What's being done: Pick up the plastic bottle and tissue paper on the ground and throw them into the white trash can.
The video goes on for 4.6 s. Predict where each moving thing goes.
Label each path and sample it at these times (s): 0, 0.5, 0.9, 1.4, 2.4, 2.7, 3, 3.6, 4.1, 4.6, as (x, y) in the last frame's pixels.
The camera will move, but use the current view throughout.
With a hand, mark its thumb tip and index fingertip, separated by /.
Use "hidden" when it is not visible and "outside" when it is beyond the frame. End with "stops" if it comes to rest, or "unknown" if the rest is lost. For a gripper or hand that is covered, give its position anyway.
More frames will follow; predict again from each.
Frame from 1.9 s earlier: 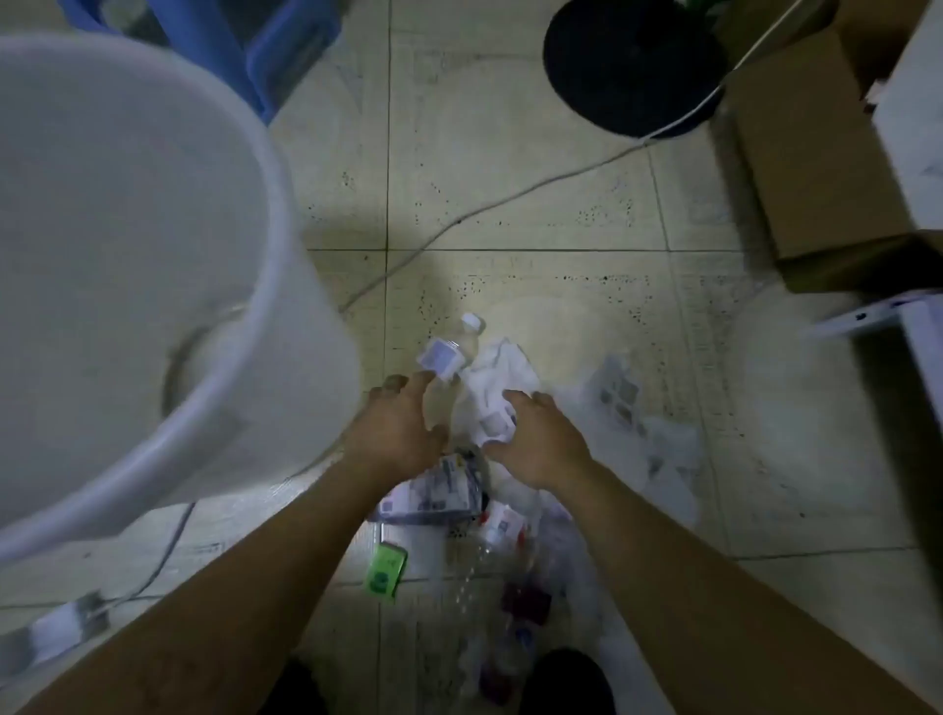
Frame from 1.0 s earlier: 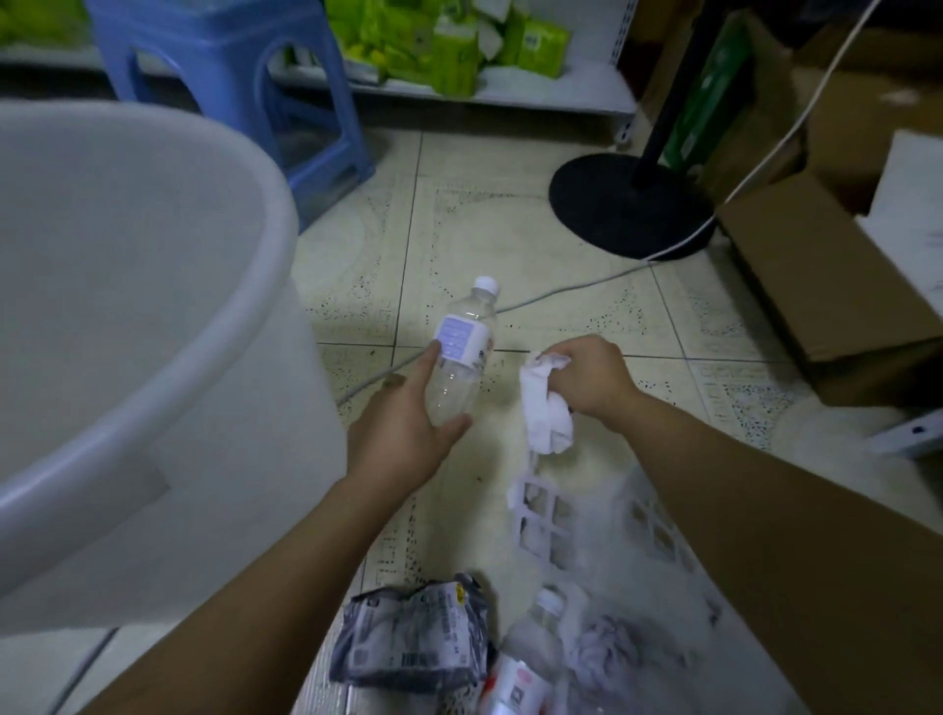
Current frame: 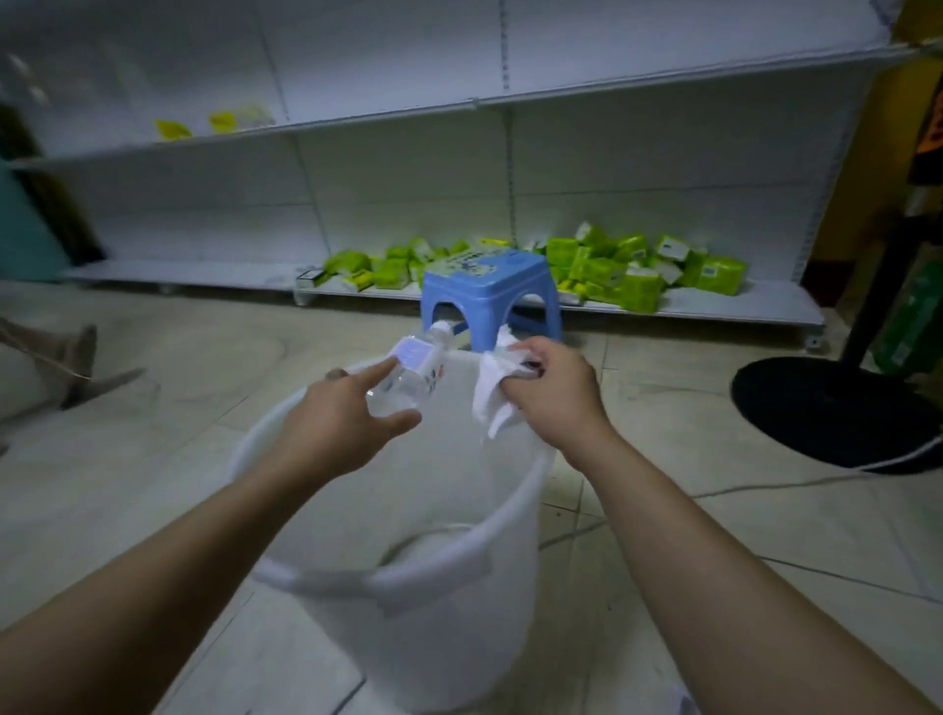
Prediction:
clear bottle with lavender label: (413, 369) hidden hidden hidden hidden hidden hidden (381, 546) stops
white plastic grid piece: outside outside outside outside (654, 658) (668, 585) (622, 515) (354, 449) hidden hidden
white tissue with plastic grid: outside outside outside outside (767, 684) (758, 607) (714, 517) (437, 412) hidden hidden
left hand: (418, 410)/(392, 352) (534, 461)/(522, 405) (747, 597)/(726, 528) outside/(726, 686) (633, 610)/(620, 648) (637, 534)/(649, 536) (613, 451)/(604, 461) (363, 416)/(356, 397) (516, 481)/(516, 414) outside/(674, 691)
right hand: (505, 377)/(497, 358) (549, 434)/(535, 393) (809, 593)/(808, 530) outside/(880, 709) (788, 672)/(777, 660) (786, 589)/(770, 563) (731, 473)/(725, 442) (445, 399)/(448, 375) (518, 468)/(519, 380) outside/(725, 666)

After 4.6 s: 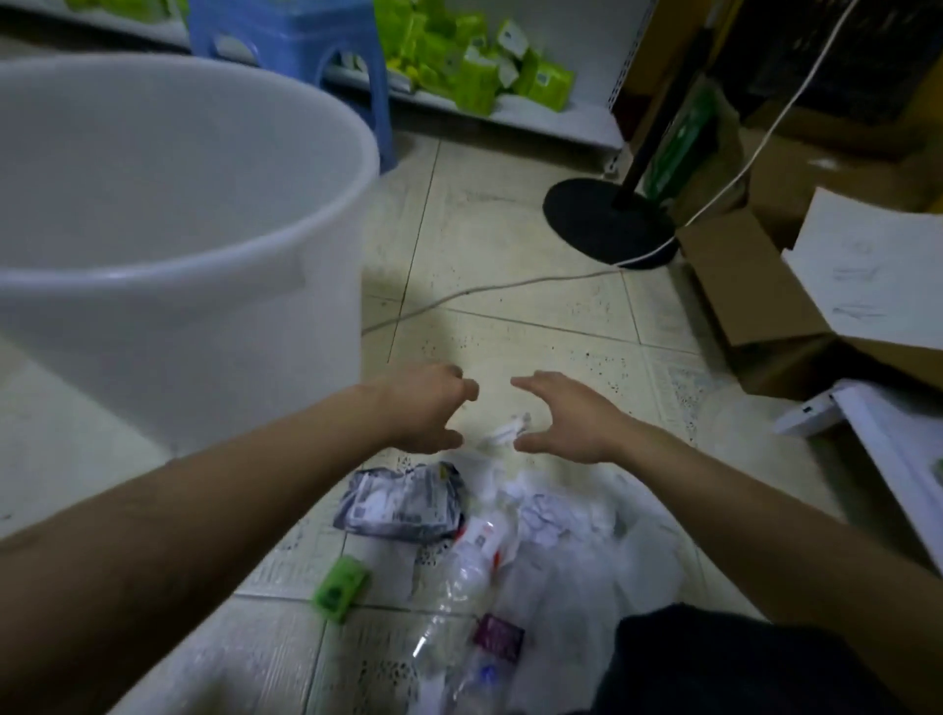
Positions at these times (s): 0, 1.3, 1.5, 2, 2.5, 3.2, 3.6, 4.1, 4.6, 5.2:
gray mailer bag with label: (401, 501) (449, 356) (502, 254) (185, 59) (190, 276) stops
white tissue: (504, 438) (505, 371) (556, 286) (319, 29) hidden hidden hidden hidden hidden hidden
clear bottle with red label: (467, 568) (467, 568) (467, 568) (467, 568) (467, 568) (467, 568) (467, 568) (453, 538) (546, 215) (203, 123)
white tissue: (387, 569) (387, 569) (387, 569) (387, 569) (387, 569) (387, 569) (387, 569) (447, 449) (467, 161) hidden
left hand: (464, 436)/(476, 390) (420, 359)/(451, 338) (459, 265)/(499, 233) (165, 88)/(197, 64) (247, 164)/(243, 88) (453, 445)/(460, 398) (412, 552)/(443, 498) (433, 446)/(432, 439) (437, 134)/(448, 136) (145, 99)/(140, 74)
right hand: (512, 444)/(514, 374) (519, 373)/(508, 379) (557, 271)/(555, 293) (324, 20)/(323, 53) (277, 168)/(277, 70) (485, 452)/(489, 375) (491, 563)/(479, 481) (482, 539)/(456, 483) (555, 244)/(592, 241) outside/(288, 76)

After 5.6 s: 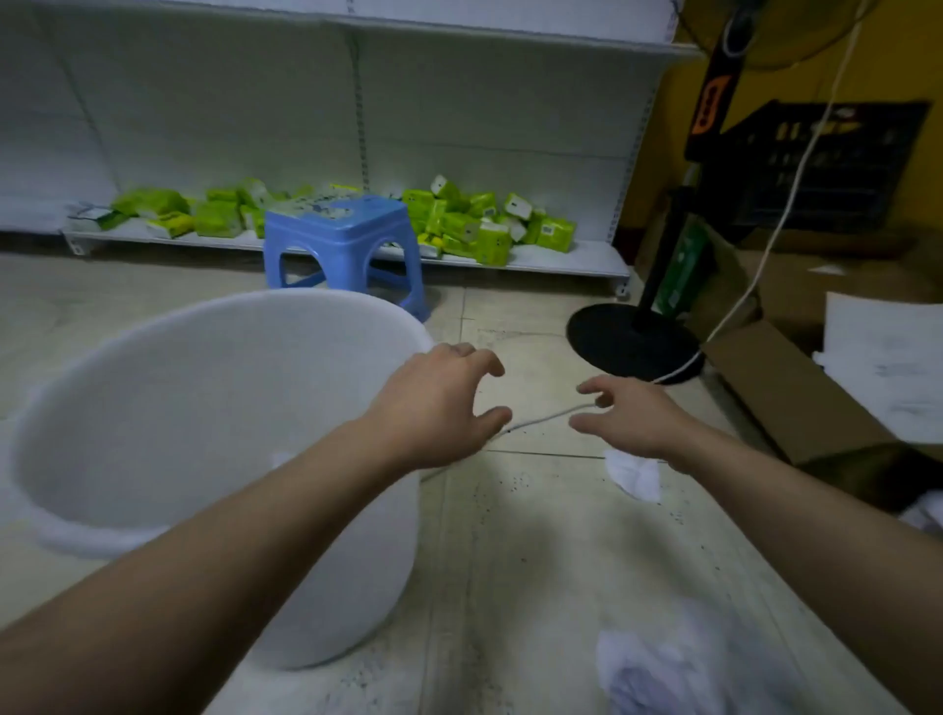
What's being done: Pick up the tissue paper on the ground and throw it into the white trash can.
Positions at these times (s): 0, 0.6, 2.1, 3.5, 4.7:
crumpled printed paper: (644, 687) (644, 687) (622, 661) (267, 366) hidden
white tissue: (635, 472) (635, 472) (692, 613) (339, 348) hidden
left hand: (516, 405)/(507, 362) (611, 561)/(595, 525) (599, 659)/(609, 627) (293, 363)/(272, 310) outside
right hand: (567, 415)/(574, 386) (641, 529)/(644, 504) (665, 606)/(659, 617) (373, 342)/(332, 324) outside

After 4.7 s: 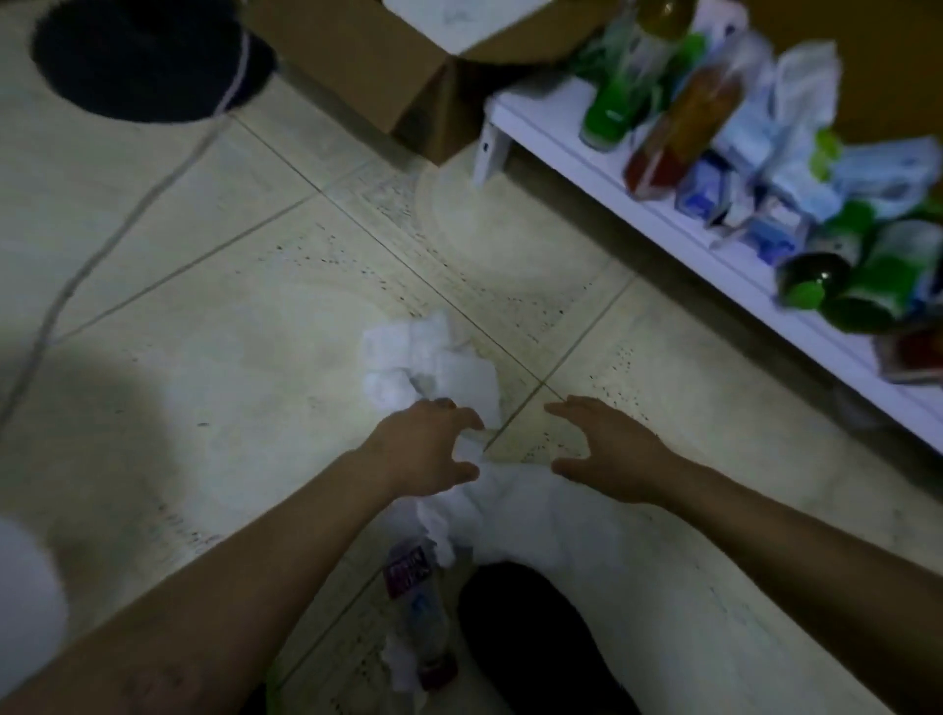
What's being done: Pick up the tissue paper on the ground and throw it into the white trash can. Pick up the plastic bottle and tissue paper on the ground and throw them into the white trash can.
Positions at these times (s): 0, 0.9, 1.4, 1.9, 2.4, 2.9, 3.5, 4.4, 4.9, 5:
white tissue: (508, 509) (512, 515) (468, 435) (263, 350) hidden hidden hidden hidden hidden hidden
white tissue: (578, 528) (560, 517) (551, 455) (364, 254) hidden hidden hidden hidden hidden hidden
clear soda bottle with purple cap: (418, 597) (418, 597) (418, 597) (418, 597) (418, 597) (418, 597) (418, 597) (418, 597) (380, 569) (350, 555)
white tissue: (392, 391) (392, 391) (392, 391) (392, 391) (392, 391) (392, 391) (392, 391) (392, 391) (367, 418) (360, 404)
left hand: (480, 468)/(483, 420) (509, 522)/(496, 500) (446, 417)/(452, 420) (262, 289)/(244, 240) unknown
right hand: (546, 461)/(544, 396) (581, 504)/(569, 521) (590, 449)/(571, 453) (413, 241)/(387, 244) unknown

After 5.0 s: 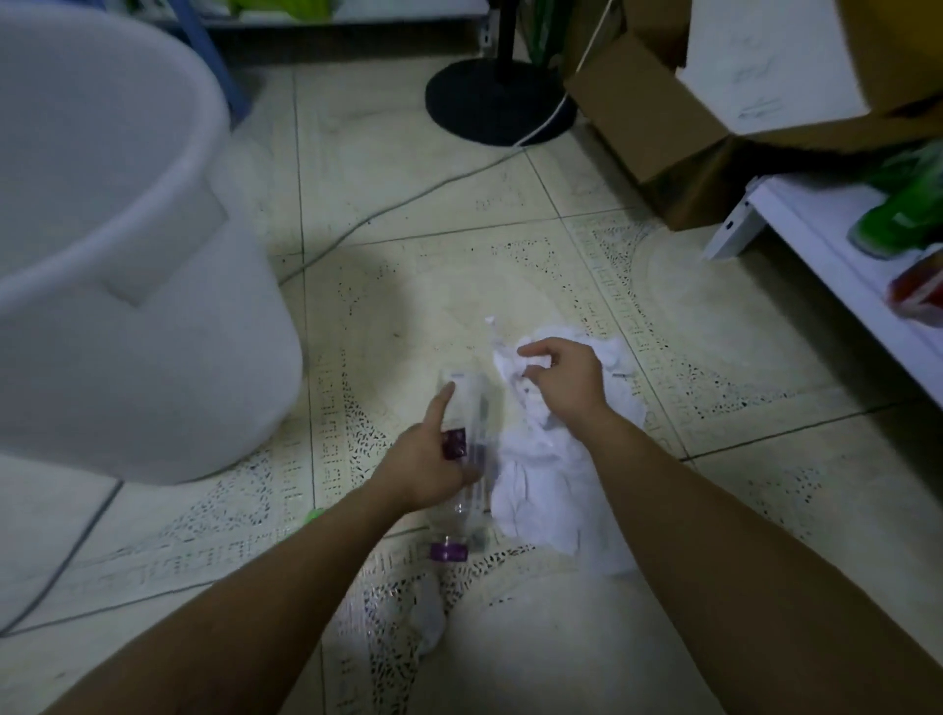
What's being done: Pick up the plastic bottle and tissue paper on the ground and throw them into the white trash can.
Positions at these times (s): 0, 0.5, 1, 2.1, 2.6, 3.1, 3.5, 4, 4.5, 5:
clear soda bottle with purple cap: (458, 464) (316, 44) outside hidden hidden hidden hidden hidden hidden outside
white tissue: (519, 376) (447, 144) (12, 33) hidden hidden hidden hidden hidden hidden hidden
white tissue: (538, 498) (538, 498) (538, 498) (538, 498) (555, 484) (588, 481) (606, 495) (547, 428) (442, 241) (23, 56)
white tissue: hidden hidden hidden (612, 424) (610, 438) (684, 474) (677, 507) (611, 457) (548, 345) (211, 48)
white plastic grid piece: hidden (555, 409) (555, 409) (555, 409) (555, 409) (665, 435) (646, 460) (516, 500) (508, 497) (508, 497)
left hand: (487, 465)/(450, 376) (378, 72)/outside outside (549, 443)/(547, 394) (540, 509)/(547, 465) (586, 459)/(569, 459) (609, 484)/(608, 473) (538, 395)/(522, 400) (418, 238)/(413, 194) (1, 15)/(6, 26)
right hand: (532, 371)/(522, 352) (461, 94)/(441, 64) (40, 10)/outside (615, 421)/(613, 369) (612, 464)/(602, 444) (707, 466)/(708, 465) (697, 524)/(695, 512) (619, 432)/(616, 446) (546, 299)/(522, 304) (189, 21)/outside

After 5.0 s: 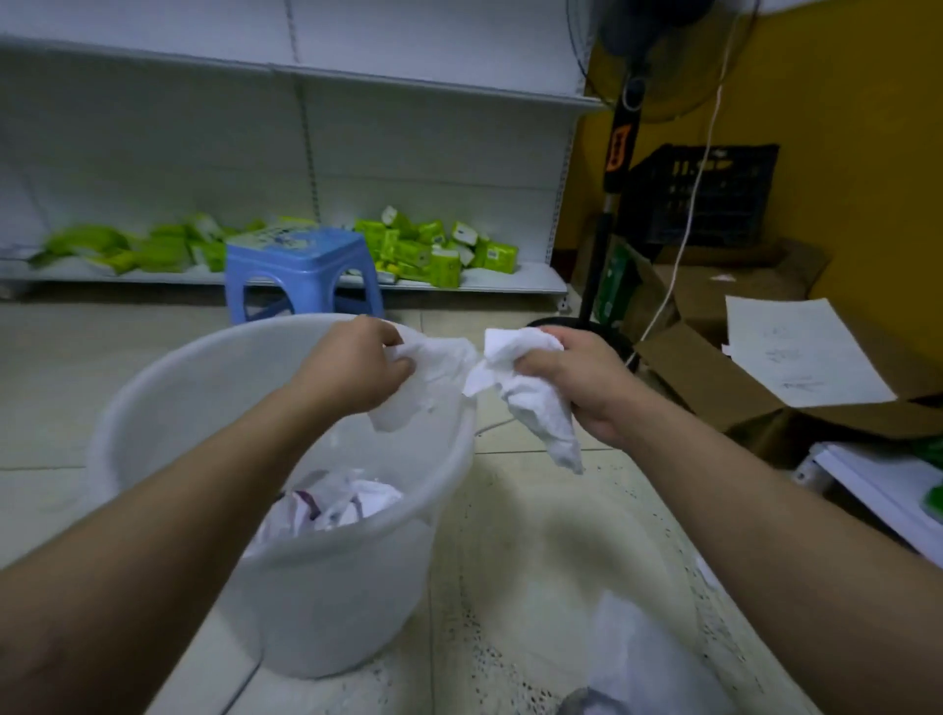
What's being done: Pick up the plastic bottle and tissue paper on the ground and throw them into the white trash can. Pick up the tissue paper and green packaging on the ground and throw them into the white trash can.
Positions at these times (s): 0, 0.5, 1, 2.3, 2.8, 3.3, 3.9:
white tissue: (424, 377) (290, 488) hidden hidden hidden hidden hidden
white tissue: (530, 386) (387, 478) hidden hidden hidden hidden hidden
white tissue: hidden (586, 670) (586, 670) (580, 643) (691, 633) (701, 642) (563, 385)
white tissue: (770, 614) (770, 614) (770, 614) (713, 631) (857, 693) (768, 674) (617, 397)
left hand: (415, 355)/(403, 354) (357, 400)/(344, 364) (604, 492)/(610, 445) (588, 667)/(582, 649) (682, 646)/(678, 605) (664, 645)/(673, 635) (529, 373)/(536, 370)
right hand: (519, 371)/(503, 355) (403, 412)/(405, 363) (653, 490)/(648, 438) (717, 640)/(710, 621) (870, 683)/(867, 679) (775, 681)/(767, 661) (610, 395)/(610, 396)

